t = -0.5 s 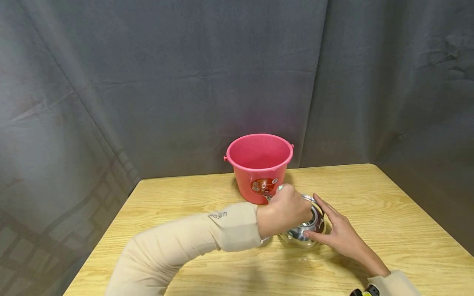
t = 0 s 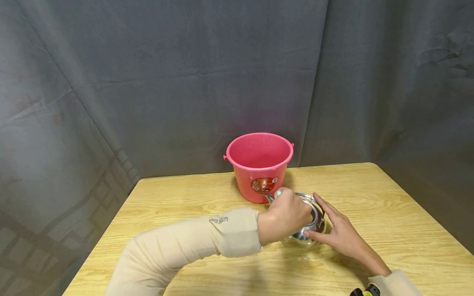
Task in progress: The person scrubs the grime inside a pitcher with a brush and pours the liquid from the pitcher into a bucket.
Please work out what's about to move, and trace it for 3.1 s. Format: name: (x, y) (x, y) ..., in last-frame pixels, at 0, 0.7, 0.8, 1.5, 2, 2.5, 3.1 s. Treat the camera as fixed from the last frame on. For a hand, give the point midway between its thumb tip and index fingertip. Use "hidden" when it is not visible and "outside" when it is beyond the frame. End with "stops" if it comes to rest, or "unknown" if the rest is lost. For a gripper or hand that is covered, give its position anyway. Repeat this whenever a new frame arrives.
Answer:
sponge brush with green handle: (279, 193) (269, 196) (300, 211) (298, 212) (297, 212) stops
left hand: (300, 221) (292, 218) (291, 217) (287, 213) (288, 212) (286, 212) (283, 213)

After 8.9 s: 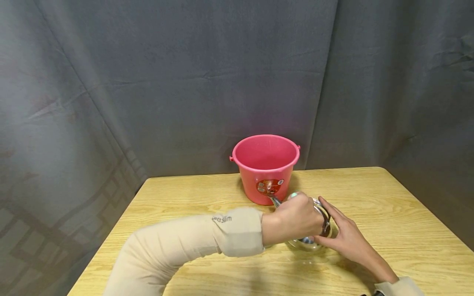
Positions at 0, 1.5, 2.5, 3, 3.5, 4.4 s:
sponge brush with green handle: (294, 196) (307, 215) (302, 213) (303, 215) (301, 217) (298, 221)
left hand: (312, 218) (300, 212) (293, 210) (293, 213) (289, 217) (285, 219)

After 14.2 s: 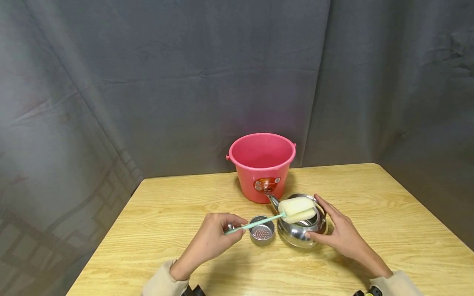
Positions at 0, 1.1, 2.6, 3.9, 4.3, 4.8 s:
sponge brush with green handle: (271, 219) (243, 206) (187, 186) (182, 196) (184, 196) (187, 198)
left hand: (248, 231) (227, 229) (179, 207) (178, 208) (180, 210) (182, 214)

